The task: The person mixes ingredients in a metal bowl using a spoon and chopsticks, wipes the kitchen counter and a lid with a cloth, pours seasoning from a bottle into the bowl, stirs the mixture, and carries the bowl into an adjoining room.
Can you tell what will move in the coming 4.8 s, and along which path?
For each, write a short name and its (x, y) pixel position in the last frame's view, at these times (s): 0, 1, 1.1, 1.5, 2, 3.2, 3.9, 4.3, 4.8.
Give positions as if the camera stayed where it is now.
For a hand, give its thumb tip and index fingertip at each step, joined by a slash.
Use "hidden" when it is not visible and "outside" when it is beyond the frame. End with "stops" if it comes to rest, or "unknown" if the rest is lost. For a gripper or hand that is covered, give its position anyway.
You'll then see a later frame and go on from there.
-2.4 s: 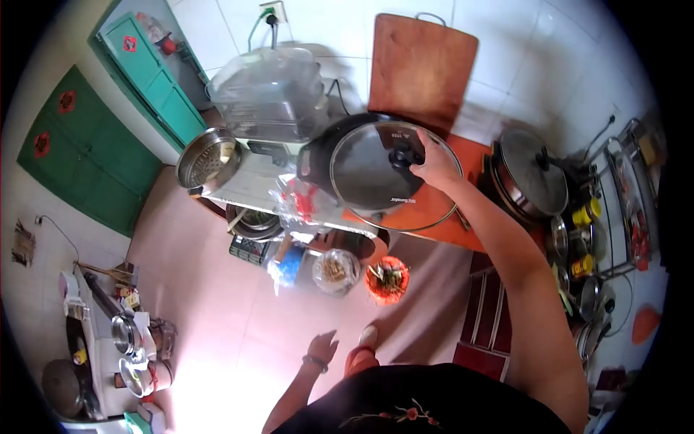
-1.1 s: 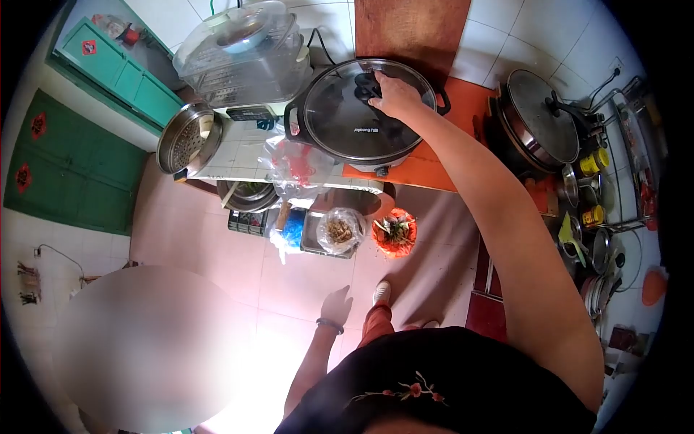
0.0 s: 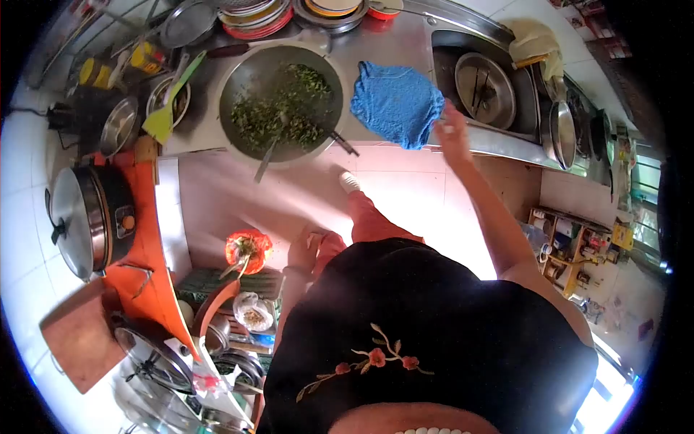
blue cleaning cloth: (396, 104) (421, 136) (433, 146) (436, 174) (449, 105) (422, 30) (368, 42) (394, 31) (445, 48)
left hand: (318, 236)/(310, 224) (396, 128)/(428, 129) (399, 139)/(429, 132) (445, 157)/(445, 141) (444, 136)/(428, 130) (451, 192)/(433, 190) (437, 204)/(426, 200) (434, 199)/(423, 195) (426, 212)/(417, 206)
right hand: (432, 122)/(444, 103) (434, 151)/(427, 158) (451, 143)/(439, 144) (429, 169)/(428, 145) (460, 128)/(452, 106) (428, 18)/(424, 8) (375, 54)/(362, 39) (399, 39)/(397, 23) (447, 44)/(454, 31)

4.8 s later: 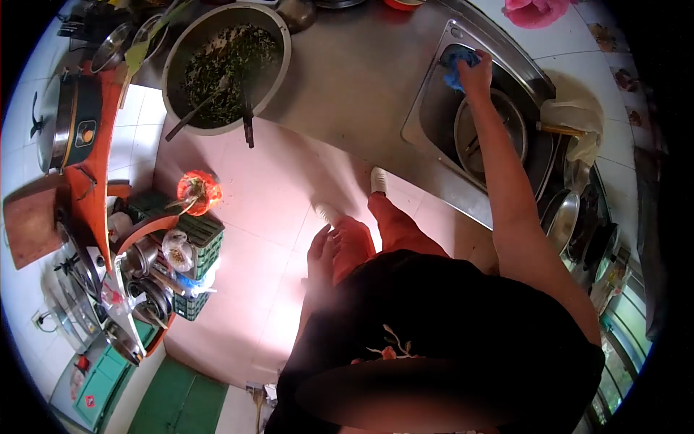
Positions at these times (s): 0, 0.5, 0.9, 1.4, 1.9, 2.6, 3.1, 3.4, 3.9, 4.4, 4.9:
blue cleaning cloth: (459, 67) (329, 112) (455, 177) (462, 133) (502, 157) (473, 147) (497, 150) (516, 147) (512, 134) (522, 129) (515, 124)
left hand: (331, 236)/(330, 225) (319, 238)/(318, 227) (343, 226)/(342, 212) (398, 195)/(392, 182) (392, 186)/(389, 178) (459, 113)/(470, 126) (505, 130)/(503, 138) (522, 135)/(522, 140) (517, 126)/(518, 129) (524, 115)/(527, 123) (513, 108)/(511, 114)
right hand: (459, 61)/(477, 52) (335, 124)/(337, 114) (467, 164)/(464, 151) (466, 137)/(468, 122) (500, 161)/(501, 151) (490, 148)/(485, 133) (551, 156)/(549, 150) (605, 149)/(602, 152) (604, 147)/(603, 148) (525, 168)/(520, 164) (527, 127)/(527, 124)

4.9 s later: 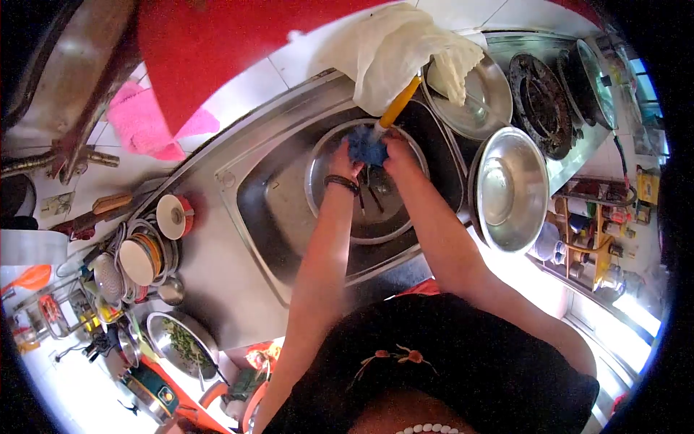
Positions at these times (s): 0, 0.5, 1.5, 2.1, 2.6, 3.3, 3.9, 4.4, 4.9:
blue cleaning cloth: (367, 146) (376, 154) (368, 138) (374, 151) (372, 146) (387, 144) (347, 195) (335, 227) (309, 254)
left hand: (346, 138)/(354, 139) (359, 129)/(377, 139) (359, 142)/(350, 128) (349, 137)/(364, 134) (356, 137)/(368, 141) (382, 131)/(372, 123) (327, 176)/(344, 179) (309, 208)/(333, 211) (279, 236)/(305, 233)
right hand: (379, 132)/(377, 125) (372, 162)/(382, 145) (378, 135)/(376, 125) (392, 134)/(382, 141) (360, 144)/(376, 130) (393, 142)/(397, 142) (431, 48)/(441, 43) (438, 55)/(453, 46) (330, 276)/(310, 229)

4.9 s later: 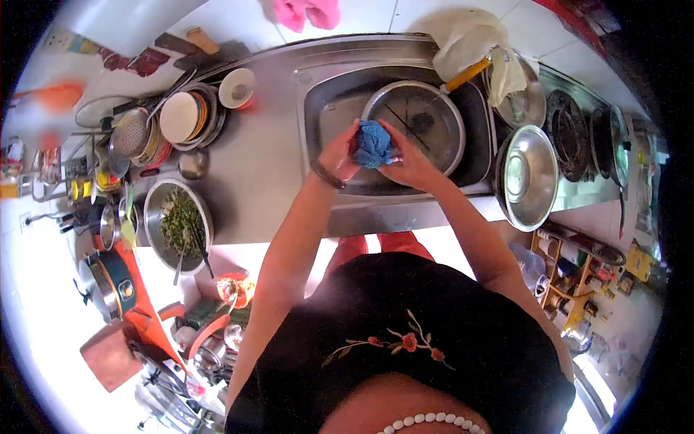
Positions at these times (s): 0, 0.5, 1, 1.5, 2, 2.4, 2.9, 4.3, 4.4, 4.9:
blue cleaning cloth: (372, 144) (375, 155) (372, 159) (362, 158) (394, 134) (405, 135) (395, 127) (406, 149) (400, 148) (398, 151)
left hand: (353, 121)/(375, 127) (331, 130)/(337, 133) (356, 153)/(381, 144) (370, 163)/(375, 158) (382, 123)/(412, 130) (412, 133)/(425, 141) (417, 135)/(414, 139) (422, 150)/(412, 162) (418, 151)/(407, 162) (414, 150)/(407, 143)
right hand: (383, 168)/(383, 124) (380, 152)/(369, 119) (383, 141)/(380, 119) (400, 140)/(393, 99) (425, 110)/(371, 105) (396, 108)/(371, 87) (377, 108)/(371, 91) (367, 113)/(354, 122) (362, 117)/(353, 127) (362, 127)/(362, 139)

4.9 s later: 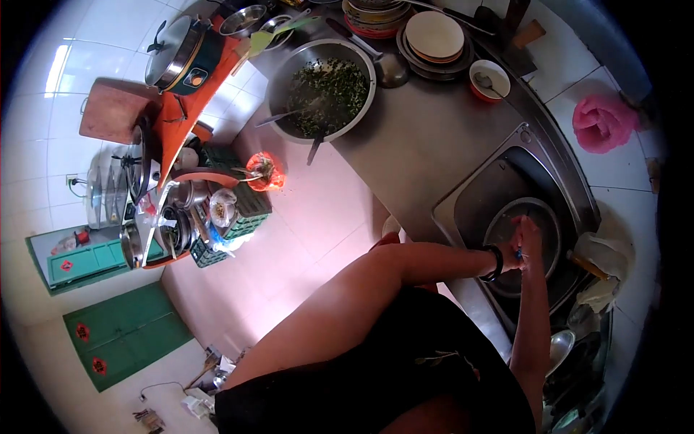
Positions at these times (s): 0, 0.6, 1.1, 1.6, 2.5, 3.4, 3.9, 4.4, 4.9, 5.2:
blue cleaning cloth: (518, 255) (504, 249) (501, 243) (503, 256) (489, 287) (301, 308) (307, 295) (324, 347) (290, 325) (284, 267)
left hand: (523, 265)/(523, 255) (512, 255)/(506, 249) (502, 257)/(494, 238) (497, 250)/(493, 238) (453, 288)/(458, 265) (306, 287)/(329, 288) (323, 305)/(324, 296) (275, 310)/(301, 308) (293, 316)/(303, 314) (287, 264)/(303, 257)
right hand: (524, 217)/(515, 221) (517, 216)/(508, 223) (520, 217)/(510, 220) (508, 275)/(513, 248) (508, 299)/(496, 283) (300, 355)/(310, 342) (307, 337)/(285, 332) (272, 324)/(249, 304) (300, 285)/(296, 267) (302, 332)/(294, 310)

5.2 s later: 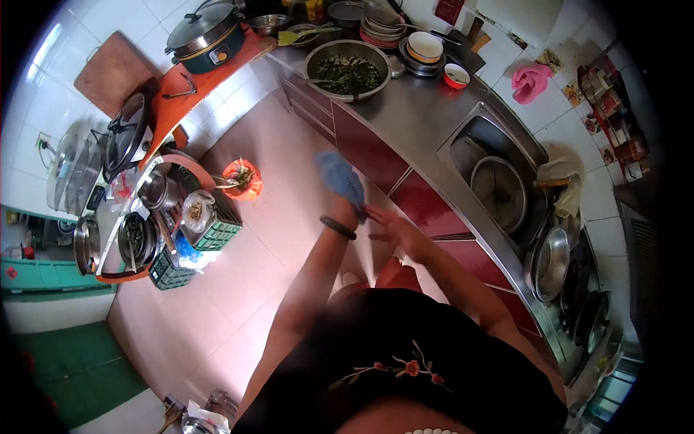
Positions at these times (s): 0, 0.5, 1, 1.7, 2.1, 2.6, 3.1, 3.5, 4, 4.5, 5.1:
blue cleaning cloth: (340, 180) (437, 179) (429, 153) (426, 127) (430, 139) (410, 130) (418, 123) (422, 134) (437, 104) (473, 152) hidden
left hand: (350, 169)/(359, 168) (432, 122)/(441, 114) (460, 118)/(438, 94) (420, 123)/(429, 108) (432, 140)/(440, 134) (422, 121)/(426, 127) (426, 125)/(437, 132) (424, 127)/(427, 131) (441, 108)/(427, 100) (453, 276)/(462, 260) (493, 330)/(493, 327)
right hand: (396, 205)/(367, 206) (440, 151)/(413, 142) (453, 128)/(440, 125) (441, 110)/(426, 114) (451, 150)/(440, 148) (426, 108)/(407, 112) (448, 91)/(452, 91) (422, 142)/(437, 137) (427, 211)/(436, 206) (444, 364)/(447, 362) (488, 425)/(486, 422)

